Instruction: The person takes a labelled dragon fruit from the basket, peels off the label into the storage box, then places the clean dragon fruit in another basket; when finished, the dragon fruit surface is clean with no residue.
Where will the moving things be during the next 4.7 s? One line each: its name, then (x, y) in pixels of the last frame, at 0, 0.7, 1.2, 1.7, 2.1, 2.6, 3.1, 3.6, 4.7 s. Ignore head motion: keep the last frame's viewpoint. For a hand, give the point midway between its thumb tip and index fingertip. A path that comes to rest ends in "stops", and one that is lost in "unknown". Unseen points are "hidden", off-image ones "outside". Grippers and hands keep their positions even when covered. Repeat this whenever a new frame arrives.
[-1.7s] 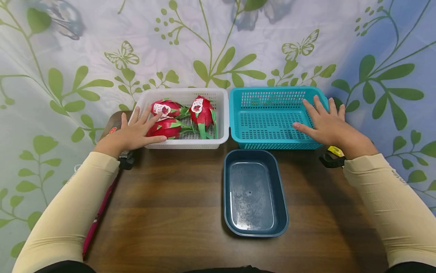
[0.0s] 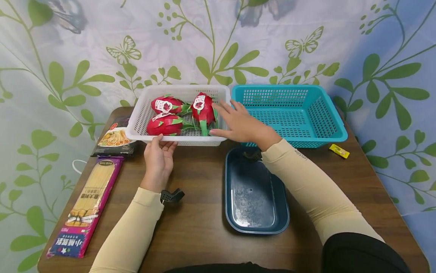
red dragon fruit: (165, 125) (165, 125) (162, 125) (161, 126) (161, 125) (155, 109) (150, 119) (168, 150) (187, 172)
white fruit label sticker: (161, 116) (161, 116) (161, 116) (161, 118) (159, 118) (156, 98) (152, 107) (169, 138) (186, 163)
right hand: (215, 118) (174, 123) (168, 121) (166, 123) (165, 123) (160, 108) (156, 118) (174, 147) (193, 171)

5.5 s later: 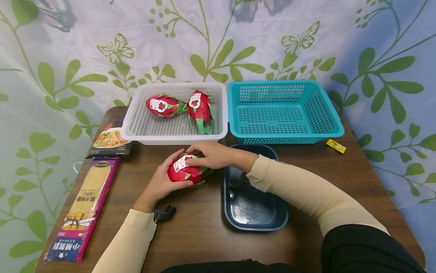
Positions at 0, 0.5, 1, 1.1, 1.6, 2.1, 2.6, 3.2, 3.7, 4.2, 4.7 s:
red dragon fruit: (189, 171) (189, 171) (190, 170) (190, 170) (189, 170) (189, 170) (189, 170) (189, 170) (191, 171) (174, 165) (225, 117)
white fruit label sticker: (183, 163) (182, 171) (241, 164) (242, 169) (246, 171) stops
left hand: (190, 166) (189, 167) (190, 166) (190, 166) (190, 166) (190, 166) (190, 166) (190, 166) (191, 169) (176, 163) (227, 113)
right hand: (189, 161) (191, 160) (248, 161) (250, 164) (255, 161) (274, 146) (294, 137) (300, 138) stops

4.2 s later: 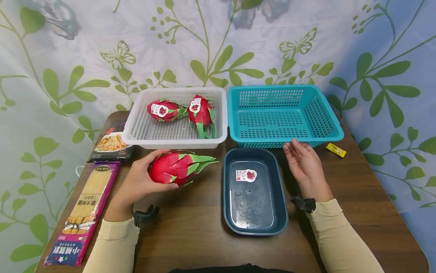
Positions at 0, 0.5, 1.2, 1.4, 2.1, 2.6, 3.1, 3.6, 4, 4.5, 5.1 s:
red dragon fruit: (174, 168) (225, 121) (257, 105) (256, 108) (255, 111) (252, 111) stops
left hand: (176, 167) (227, 117) (260, 105) (257, 105) (257, 109) (210, 130) (162, 146) (162, 140) stops
right hand: (300, 142) (300, 142) (300, 142) (300, 141) (299, 141) (299, 141) (299, 141) (298, 140) (294, 144) (236, 129) (198, 109)

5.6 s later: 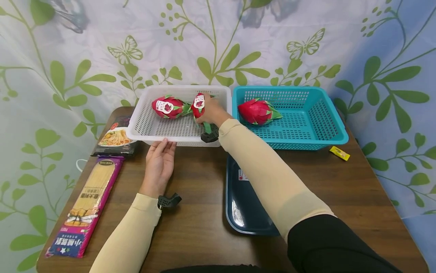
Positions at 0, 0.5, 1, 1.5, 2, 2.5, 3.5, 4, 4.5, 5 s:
red dragon fruit: (202, 110) (199, 110) (190, 101) (180, 149) (186, 173) (187, 169) stops
white fruit label sticker: (199, 102) (195, 101) (186, 91) (177, 140) (178, 170) (183, 167) (245, 179) (249, 189) stops
left hand: (166, 138) (166, 139) (166, 138) (163, 138) (164, 146) (188, 164) (190, 164) (191, 163) (190, 164) (190, 167)
right hand: (204, 106) (202, 105) (195, 98) (189, 144) (189, 169) (192, 166) (253, 175) (258, 186) (283, 153) (303, 142)

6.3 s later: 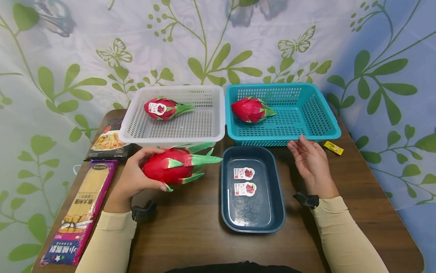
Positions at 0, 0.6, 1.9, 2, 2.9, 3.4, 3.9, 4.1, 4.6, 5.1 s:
red dragon fruit: (170, 166) (239, 122) (257, 124) stops
left hand: (168, 166) (239, 119) (261, 121) (258, 122) (205, 137) (175, 149) (161, 140) stops

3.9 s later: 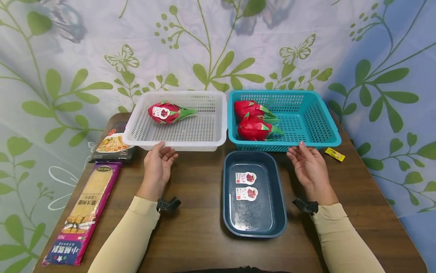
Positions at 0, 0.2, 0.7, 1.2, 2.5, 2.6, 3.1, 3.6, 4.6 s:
red dragon fruit: (166, 113) (166, 113) (166, 113) (166, 113) (165, 113) (165, 114) (165, 114) (161, 112) (186, 177)
white fruit label sticker: (161, 112) (161, 112) (161, 112) (161, 112) (161, 112) (161, 112) (156, 112) (153, 104) (175, 174)
right hand: (306, 144) (306, 144) (305, 143) (307, 146) (177, 111) (177, 112) (180, 118) (177, 116) (209, 173)

